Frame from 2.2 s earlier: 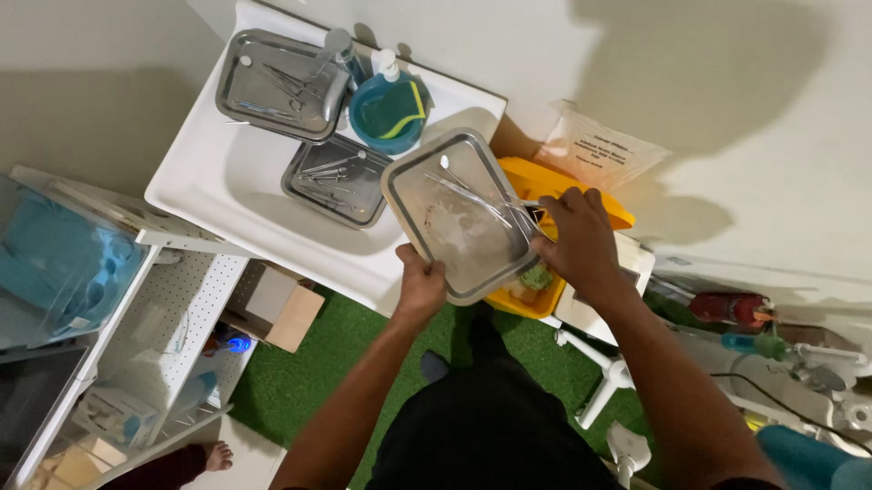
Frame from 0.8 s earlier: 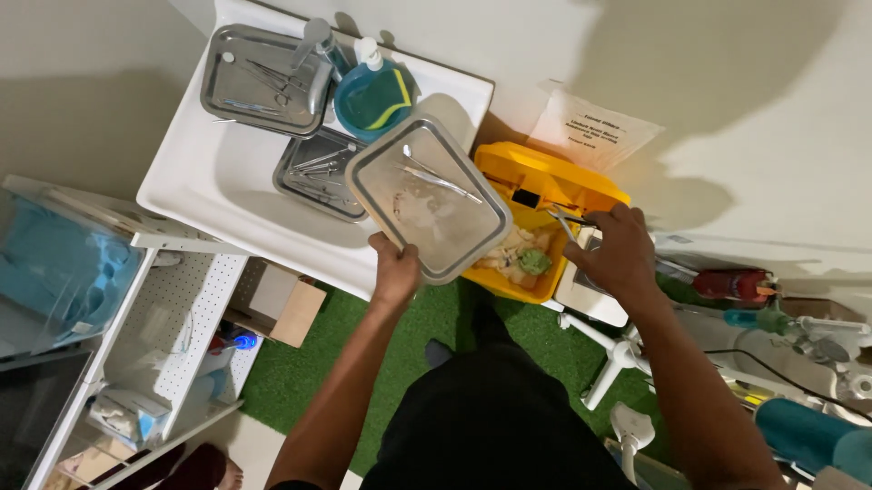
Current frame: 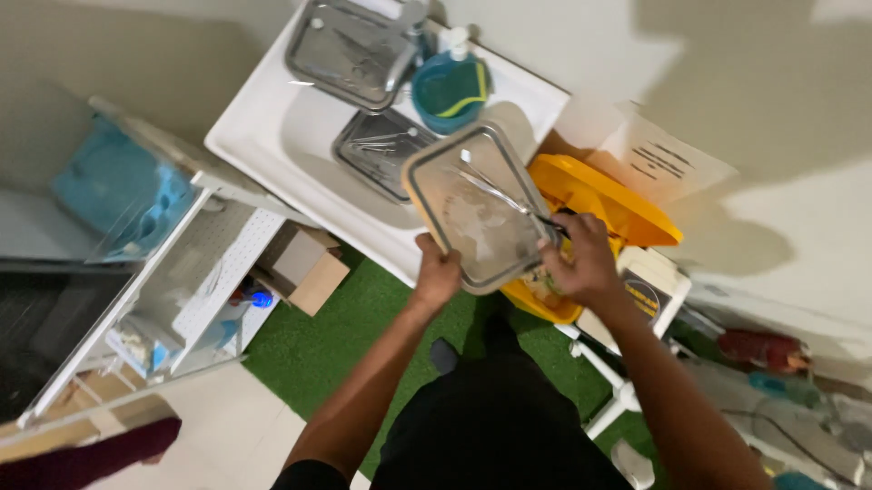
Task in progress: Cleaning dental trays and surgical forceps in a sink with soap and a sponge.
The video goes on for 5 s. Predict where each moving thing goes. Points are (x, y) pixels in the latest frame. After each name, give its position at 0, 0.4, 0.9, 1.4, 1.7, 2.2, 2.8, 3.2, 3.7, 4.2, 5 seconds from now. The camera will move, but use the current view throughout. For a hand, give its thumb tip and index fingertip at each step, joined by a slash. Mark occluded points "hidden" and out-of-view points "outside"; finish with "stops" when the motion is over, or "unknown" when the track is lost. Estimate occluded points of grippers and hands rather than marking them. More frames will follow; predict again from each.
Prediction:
stainless steel tray: (480, 207) (430, 236) (300, 272) (293, 220) (287, 199) (292, 201) (287, 189) (299, 176) (318, 137) (337, 143) (349, 124)
steel dental forceps: (542, 225) (431, 238) (319, 277) (317, 235) (316, 213) (316, 214) (314, 204) (327, 189) (343, 153) hidden hidden
bunch of thin steel dental instruments: (381, 151) (381, 151) (381, 151) (381, 151) (374, 159) (374, 159) (380, 162) (406, 140) (337, 118) (345, 136) (355, 130)
left hand: (455, 251)/(443, 239) (425, 281)/(414, 270) (319, 324)/(304, 327) (319, 280)/(304, 283) (316, 262)/(296, 260) (318, 263)/(300, 262) (316, 248)/(301, 252) (325, 230)/(306, 229) (350, 197)/(336, 195) (362, 203)/(349, 202) (378, 169)/(374, 181)
right hand: (543, 246)/(555, 220) (437, 267)/(442, 228) (404, 190)/(409, 172) (369, 183)/(378, 141) (385, 173)/(385, 156) (384, 172)/(389, 166) (386, 177)/(393, 170) (416, 166)/(428, 159) (354, 135)/(357, 121) (366, 163)/(371, 132) (380, 156)/(375, 119)

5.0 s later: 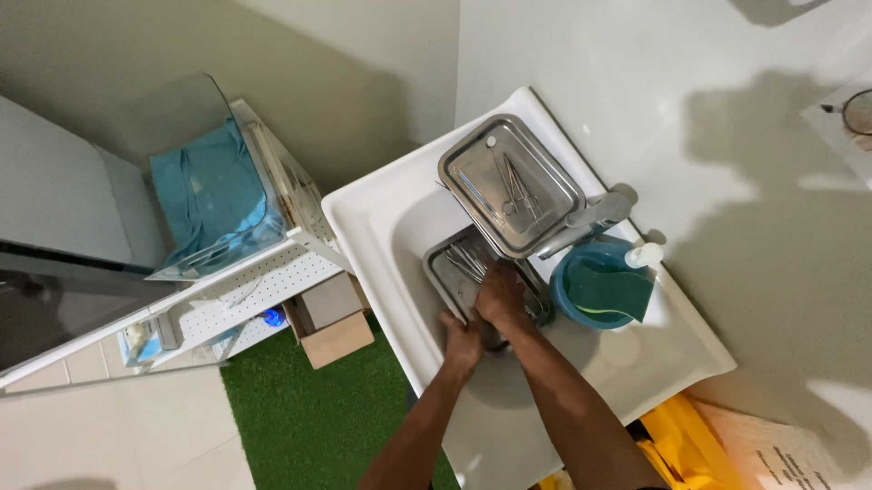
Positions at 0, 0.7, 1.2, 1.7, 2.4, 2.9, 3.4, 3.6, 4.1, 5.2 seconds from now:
stainless steel tray: (480, 283) (483, 290) (496, 296) stops
stainless steel tray: (511, 185) (511, 185) (511, 185) (512, 189) (451, 215) (431, 261) (435, 280) (429, 282) (444, 288) (389, 289)
bunch of thin steel dental instruments: (470, 264) (494, 273) (505, 284) (508, 277) (505, 279) (505, 282) (505, 288) (505, 288) hidden hidden
steel scissors and dental instruments: (510, 191) (510, 191) (510, 191) (510, 193) (449, 220) (431, 269) (431, 282) (425, 285) (440, 264) (486, 266)
left hand: (475, 313)/(464, 317) (474, 323)/(444, 308) (482, 229)/(469, 237) (498, 214)/(490, 211) (436, 241)/(425, 224) (414, 292)/(404, 277) (410, 309)/(411, 296) (400, 306)/(410, 297) (417, 312)/(417, 297) (365, 318)/(366, 304)
right hand: (480, 295)/(491, 256) (504, 301)/(511, 292) (509, 312)/(519, 303) (502, 305)/(522, 294) (500, 291)/(513, 276) (483, 291)/(502, 280) (415, 306)/(453, 264) (411, 318)/(436, 266) (447, 289)/(455, 272) (490, 291)/(497, 281)

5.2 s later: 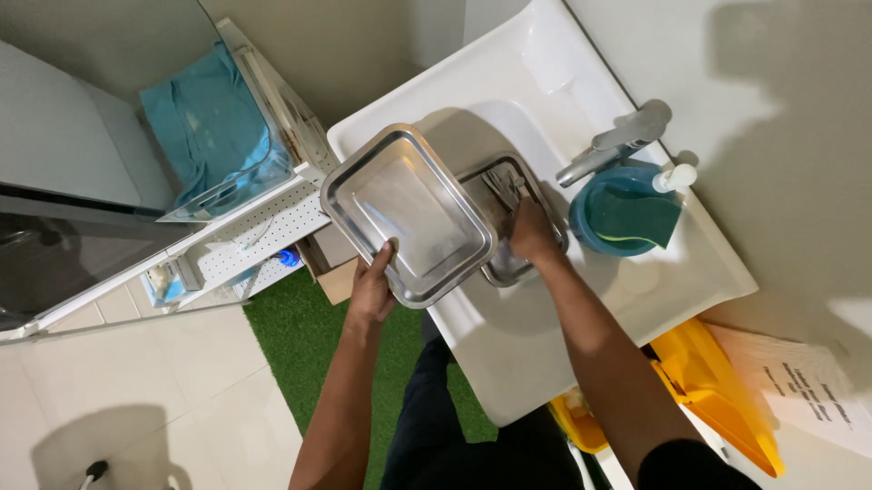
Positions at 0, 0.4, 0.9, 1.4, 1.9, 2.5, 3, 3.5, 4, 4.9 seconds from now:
stainless steel tray: (409, 215) (428, 220) (430, 221) (459, 215) (486, 226) (488, 229) (553, 277) (567, 286) (539, 264) (543, 244)
stainless steel tray: hidden hidden hidden hidden hidden hidden hidden (496, 252) (471, 257) (463, 237)
left hand: (387, 245)/(386, 232) (402, 249)/(399, 234) (398, 249)/(399, 235) (411, 248)/(435, 251) (444, 249)/(469, 246) (445, 255)/(465, 249) (509, 292)/(523, 287) (506, 297)/(531, 288) (458, 262)/(495, 259) (434, 238)/(462, 244)
right hand: (512, 217)/(518, 206) (512, 206)/(518, 200) (519, 194)/(521, 193) (433, 256)/(432, 241) (472, 258)/(481, 252) (642, 402)/(649, 403) (686, 364)/(693, 371) (625, 325)/(641, 321) (595, 302)/(602, 297) (591, 293)/(583, 300)

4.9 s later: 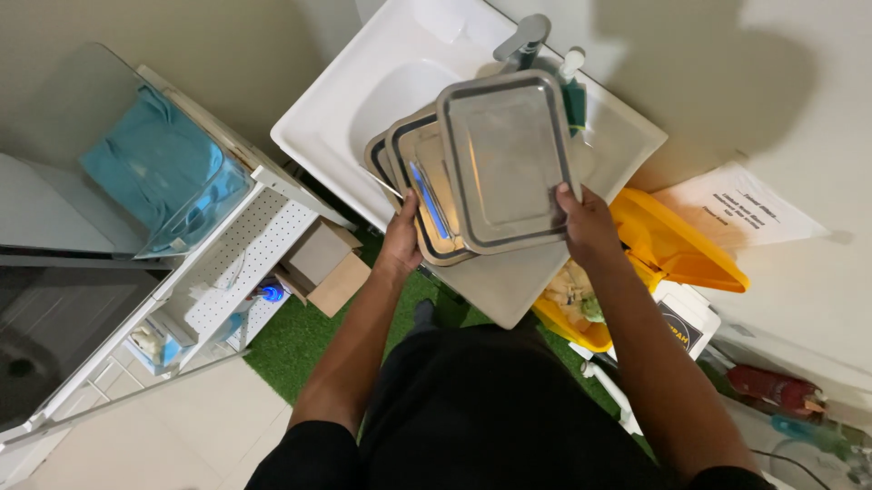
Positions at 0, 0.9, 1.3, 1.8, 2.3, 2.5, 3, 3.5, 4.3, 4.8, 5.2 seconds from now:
stainless steel tray: (507, 162) (532, 215) (654, 304) (690, 339) (688, 333) (681, 338) (498, 219) (460, 182) (443, 169) stops
stainless steel tray: (436, 185) (377, 185) (444, 194) (537, 240) (553, 253) (523, 248) (401, 223) (395, 211) (597, 239) (622, 271) (556, 250)
stainless steel tray: (395, 177) (332, 183) (405, 170) (506, 202) (522, 217) (492, 209) (352, 205) (346, 202) (545, 212) (576, 232) (506, 222)
dental instruments with one blue handle: (431, 200) (362, 213) (419, 215) (508, 250) (522, 258) (492, 255) (374, 246) (374, 236) (561, 246) (605, 260) (538, 246)
left hand: (411, 192)/(438, 193) (332, 204)/(357, 197) (396, 202)/(418, 200) (492, 224)/(510, 234) (511, 234)/(529, 244) (476, 232)/(494, 241) (351, 231)/(374, 226) (347, 224)/(369, 218) (540, 243)/(558, 248) (570, 266)/(586, 270) (508, 256)/(524, 260)
right hand: (561, 187)/(557, 198) (587, 218)/(581, 223) (713, 323)/(706, 329) (728, 352)/(732, 341) (727, 357)/(732, 350) (742, 360)/(750, 358) (545, 210)/(548, 201) (497, 175)/(507, 169) (573, 276)/(606, 253) (607, 288)/(622, 278) (546, 270)/(555, 257)

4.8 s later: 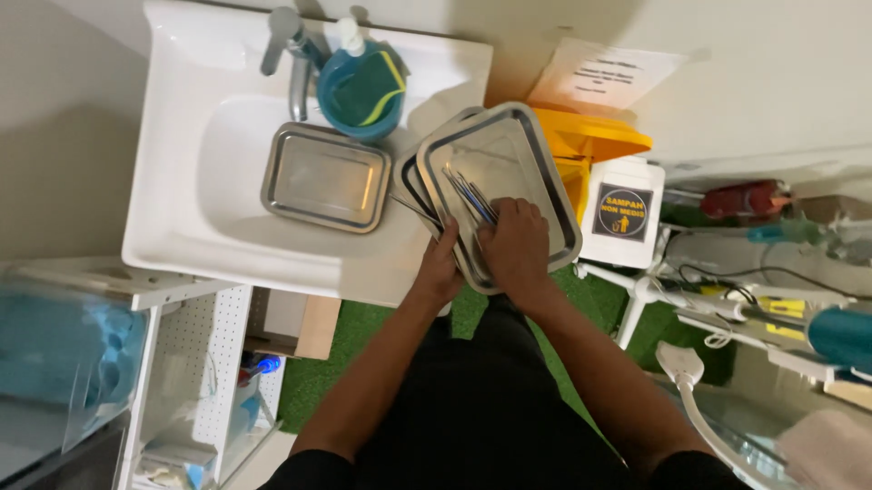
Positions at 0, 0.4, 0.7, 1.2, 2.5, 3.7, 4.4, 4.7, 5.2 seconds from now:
stainless steel tray: (327, 177) (327, 177) (327, 177) (318, 172) (417, 271) (387, 306) stops
stainless steel tray: (499, 196) (430, 210) (360, 236) (253, 292) (281, 262) (360, 236) (352, 257) (343, 267) (302, 253)
stainless steel tray: (439, 184) (372, 209) (308, 254) (196, 320) (215, 279) (320, 279) (312, 288) (307, 300) (274, 290)
dental instruments with one blue handle: (471, 199) (404, 221) (324, 255) (260, 319) (282, 292) (344, 275) (341, 281) (333, 285) (299, 291)
left hand: (448, 220)/(469, 212) (391, 241)/(411, 234) (327, 274)/(351, 261) (218, 341)/(249, 316) (237, 310)/(275, 289) (348, 292)/(362, 270) (343, 300)/(358, 278) (333, 308)/(350, 285) (308, 301)/(328, 289)
right hand: (487, 224)/(496, 208) (425, 239)/(427, 221) (352, 265)/(350, 254) (348, 185)/(367, 178) (459, 259)/(471, 255) (378, 299)/(358, 259) (378, 279)/(364, 263) (369, 290)/(355, 269) (330, 289)/(327, 278)

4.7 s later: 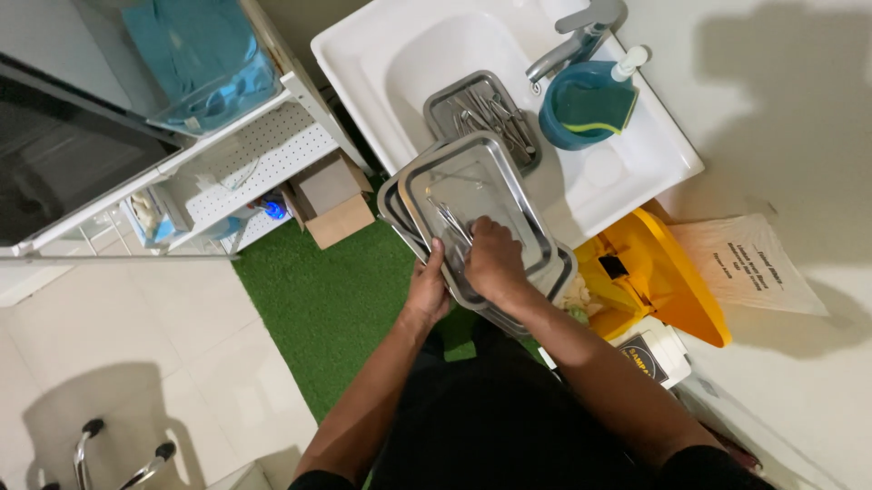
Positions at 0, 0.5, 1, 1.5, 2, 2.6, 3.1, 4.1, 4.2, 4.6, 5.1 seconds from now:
stainless steel tray: (477, 220) (457, 187) (448, 153) (394, 182) (413, 194) (486, 170) (580, 266) (490, 282) stops
stainless steel tray: (422, 215) (405, 185) (390, 154) (337, 170) (359, 176) (415, 168) (401, 169) (423, 180) (431, 181) (443, 172) (453, 139)
dental instruments with one blue handle: (455, 225) (429, 204) (425, 162) (491, 118) (482, 145) (483, 142) (485, 138) hidden hidden hidden hidden
dental instruments with one white handle: hidden hidden hidden hidden hidden hidden (425, 155) (448, 164) (460, 166) (472, 144) (481, 127)
left hand: (436, 239)/(456, 236) (419, 216)/(437, 222) (405, 179)/(427, 174) (350, 194)/(374, 196) (368, 199)/(393, 200) (396, 189)/(429, 188) (357, 185)/(395, 182) (377, 195)/(411, 190) (387, 194)/(421, 191) (414, 179)/(443, 180) (451, 139)/(451, 142)
right hand: (469, 254)/(476, 230) (447, 225)/(451, 215) (439, 192)/(446, 179) (498, 143)/(500, 136) (493, 153)/(501, 148) (539, 159)/(547, 158) (616, 238)/(619, 231) (524, 219)/(529, 210) (511, 198)/(517, 187) (472, 171)/(487, 147) (495, 146)/(500, 142)

